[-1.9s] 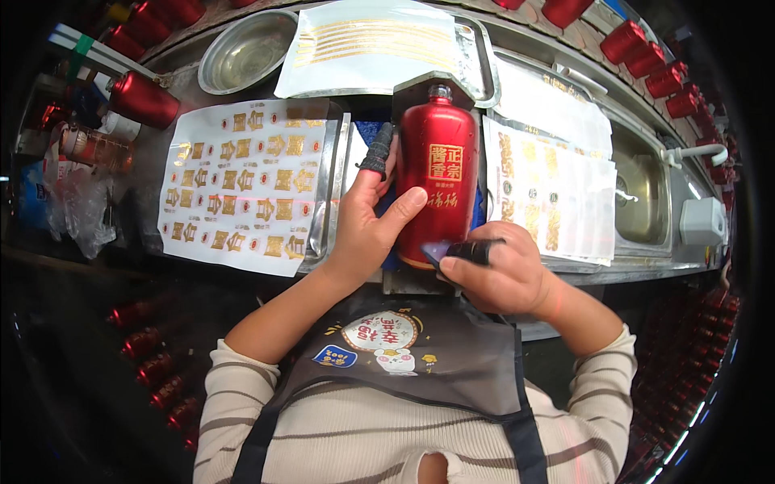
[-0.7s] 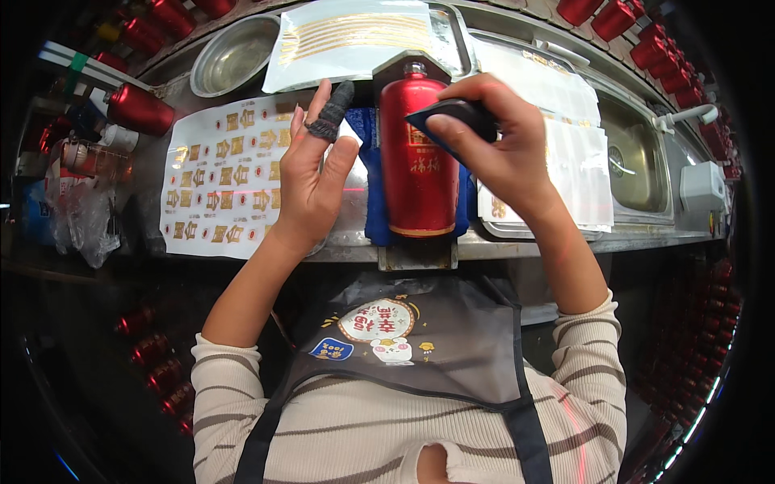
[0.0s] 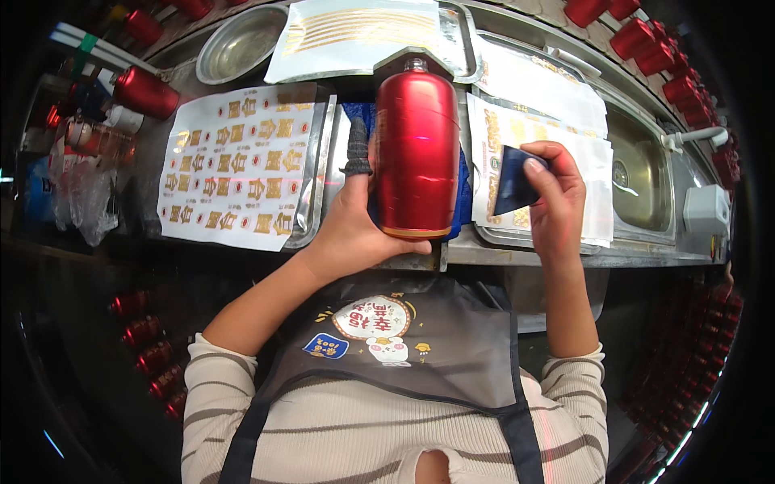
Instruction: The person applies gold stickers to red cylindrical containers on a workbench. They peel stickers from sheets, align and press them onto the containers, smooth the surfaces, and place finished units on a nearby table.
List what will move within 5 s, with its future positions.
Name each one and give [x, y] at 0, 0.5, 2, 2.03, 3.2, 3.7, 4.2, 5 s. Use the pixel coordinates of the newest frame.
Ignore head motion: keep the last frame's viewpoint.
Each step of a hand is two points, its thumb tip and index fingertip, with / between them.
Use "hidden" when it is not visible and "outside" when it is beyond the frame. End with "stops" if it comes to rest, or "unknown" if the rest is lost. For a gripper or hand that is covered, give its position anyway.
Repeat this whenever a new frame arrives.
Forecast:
red bottle: [417, 151] [430, 147] [445, 173] [445, 173] [422, 171] [422, 165] stops
blue squeegee card: [516, 180] [472, 185] [520, 214] [520, 216] hidden hidden hidden hidden
gold two-character sticker: hidden hidden [248, 67] [246, 70] [429, 146] stops
left hand: [431, 256]/[383, 138] [438, 244]/[412, 137] [238, 39]/[234, 35] [239, 40]/[235, 36] [438, 91]/[427, 72] [407, 74]/[390, 55] [430, 178]/[389, 118] [425, 167]/[394, 132]
right hand: [531, 153]/[528, 154] [443, 201]/[467, 158] [510, 184]/[511, 165] [510, 187]/[512, 168] [444, 168]/[464, 124] [447, 169]/[466, 121] [438, 169]/[434, 103] [432, 166]/[433, 99]

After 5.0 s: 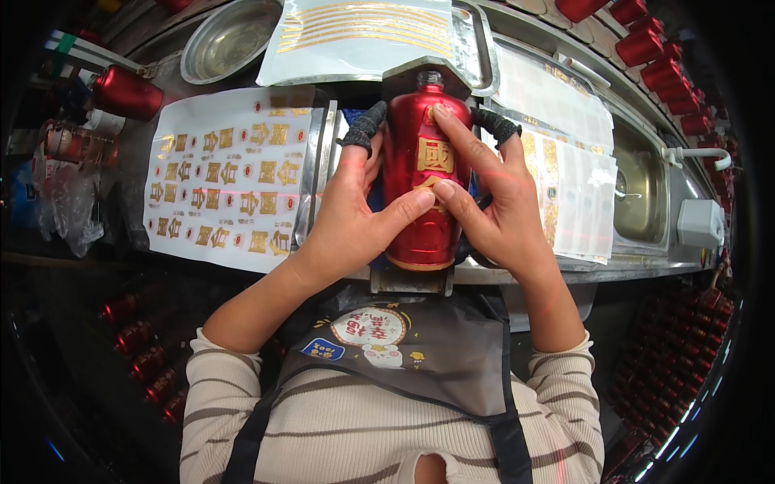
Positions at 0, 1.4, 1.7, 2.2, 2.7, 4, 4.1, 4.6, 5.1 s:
left hand: [430, 192]/[395, 146] [428, 149]/[399, 125] [424, 141]/[397, 106] [429, 111]/[404, 106] [429, 107]/[407, 100] [442, 99]/[412, 95] [438, 102]/[407, 101] [423, 155]/[390, 111] [415, 185]/[386, 168]
right hand: [436, 190]/[442, 118] [461, 142]/[466, 110] [445, 145]/[466, 111] [439, 125]/[453, 103] [442, 119]/[452, 103] [446, 116]/[452, 101] [449, 116]/[453, 98] [445, 152]/[468, 114] [457, 186]/[471, 141]

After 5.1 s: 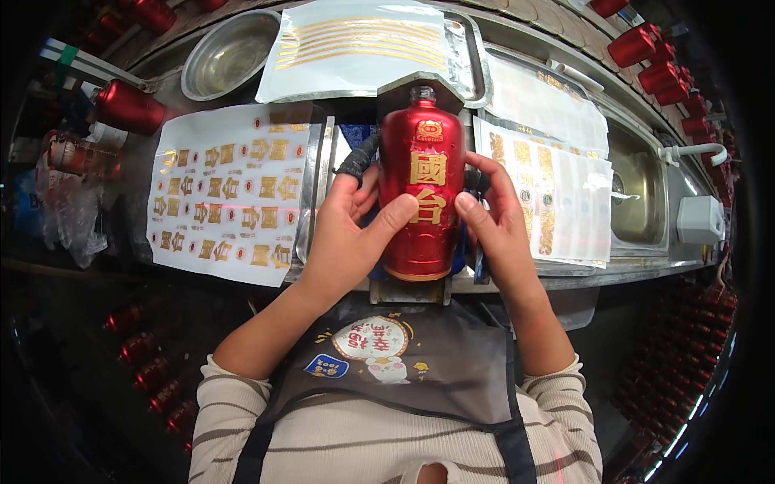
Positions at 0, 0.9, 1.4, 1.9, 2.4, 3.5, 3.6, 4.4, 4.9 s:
blue squeegee card: [477, 248] [469, 261] hidden hidden hidden [504, 190] [509, 178] [486, 111] [430, 222]
left hand: [411, 196]/[384, 180] [417, 206]/[392, 172] [410, 193]/[390, 173] [433, 176]/[401, 154] [418, 151]/[392, 118] [431, 153]/[401, 138] [431, 146]/[403, 134] [427, 192]/[393, 142] [365, 181]/[364, 165]
right hand: [453, 196]/[466, 151] [445, 199]/[466, 152] [441, 189]/[464, 151] [441, 182]/[464, 151] [442, 148]/[464, 125] [504, 142]/[486, 136] [517, 145]/[497, 137] [467, 114]/[478, 91] [438, 240]/[433, 228]

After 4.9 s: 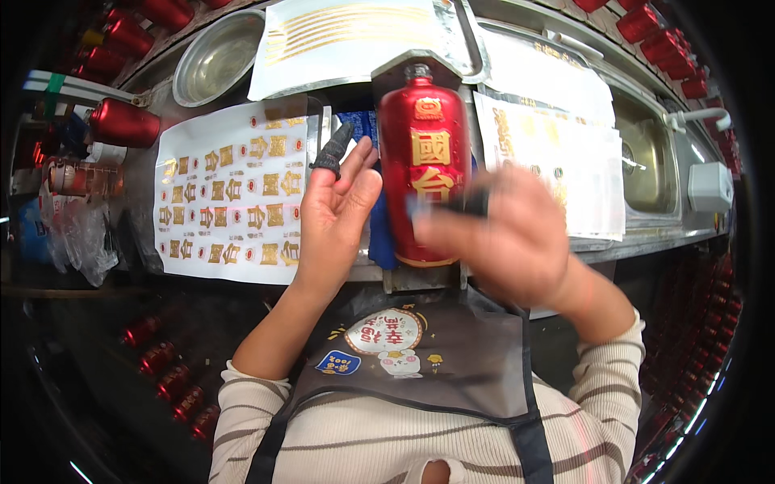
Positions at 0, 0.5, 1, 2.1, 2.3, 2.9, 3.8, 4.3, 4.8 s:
blue squeegee card: [438, 207] [450, 240] [503, 177] [488, 191] [488, 190] [474, 110] [510, 174] [570, 212] [600, 211]
left hand: [368, 170]/[366, 154] [417, 181]/[385, 135] [442, 227]/[430, 192] [412, 169]/[398, 147] [413, 167]/[393, 147] [432, 231]/[425, 210] [430, 186]/[387, 118] [396, 199]/[357, 140] [394, 185]/[369, 143]
right hand: [448, 225]/[442, 213] [467, 231]/[473, 210] [509, 160]/[518, 146] [481, 185]/[500, 160] [480, 185]/[498, 162] [474, 125]/[472, 105] [497, 167]/[512, 156] [564, 180]/[567, 181] [594, 183]/[613, 177]

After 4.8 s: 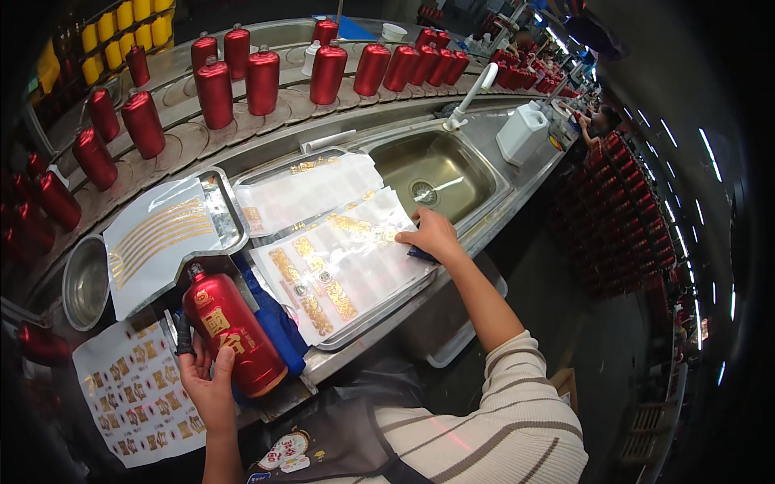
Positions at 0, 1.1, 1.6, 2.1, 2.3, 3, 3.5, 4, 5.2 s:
blue squeegee card: [420, 253] hidden [327, 367] [327, 364] [327, 365] [327, 367] [323, 366] [326, 355] [316, 364]
gold band sticker with green emblem: [367, 230] [285, 390] [258, 360] stops
left hand: [224, 350]/[200, 326] [241, 410]/[230, 390] [222, 379]/[203, 379] [223, 372]/[209, 372] [224, 369]/[213, 368] [224, 368]/[215, 367] [224, 366]/[216, 368] [219, 363]/[198, 339] [244, 363]/[216, 332]
right hand: [399, 237]/[415, 218] [312, 364]/[321, 358] [283, 340]/[289, 340] [284, 337]/[290, 338] [283, 337]/[288, 338] [283, 338]/[291, 338] [281, 339]/[287, 339] [287, 322]/[286, 312] [265, 338]/[268, 310]

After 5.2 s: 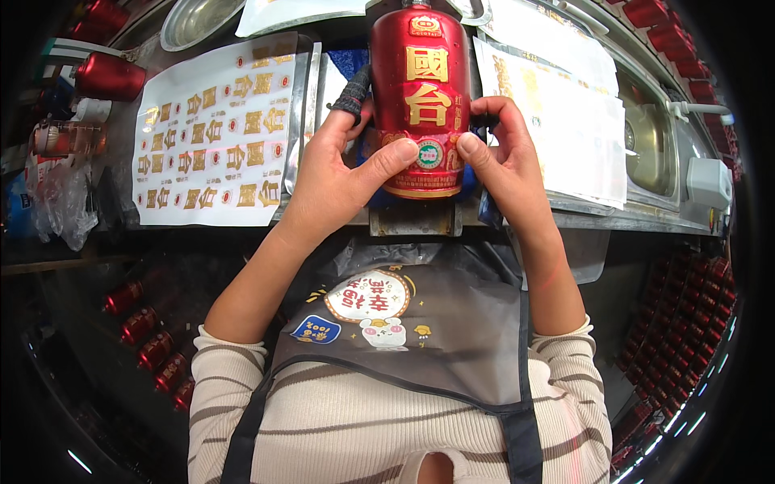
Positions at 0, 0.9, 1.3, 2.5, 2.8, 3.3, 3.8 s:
red bottle: [420, 102] [425, 101] [425, 101] [420, 100] [422, 100] [427, 99] [438, 100]
blue squeegee card: [488, 206] [498, 215] [491, 222] [500, 170] [482, 175] [420, 196] [530, 172]
gold band sticker with green emblem: [427, 154] [440, 149] [443, 150] [427, 154] [433, 154] [442, 149] [450, 154]
left hand: [415, 148]/[385, 92] [392, 158]/[373, 95] [412, 171]/[381, 93] [406, 175]/[370, 97] [402, 177]/[366, 97] [384, 143]/[388, 109] [435, 198]/[409, 103]
right hand: [456, 136]/[469, 109] [466, 157]/[476, 109] [459, 164]/[474, 112] [487, 172]/[508, 146] [491, 160]/[507, 141] [421, 239]/[397, 232] [527, 163]/[538, 139]

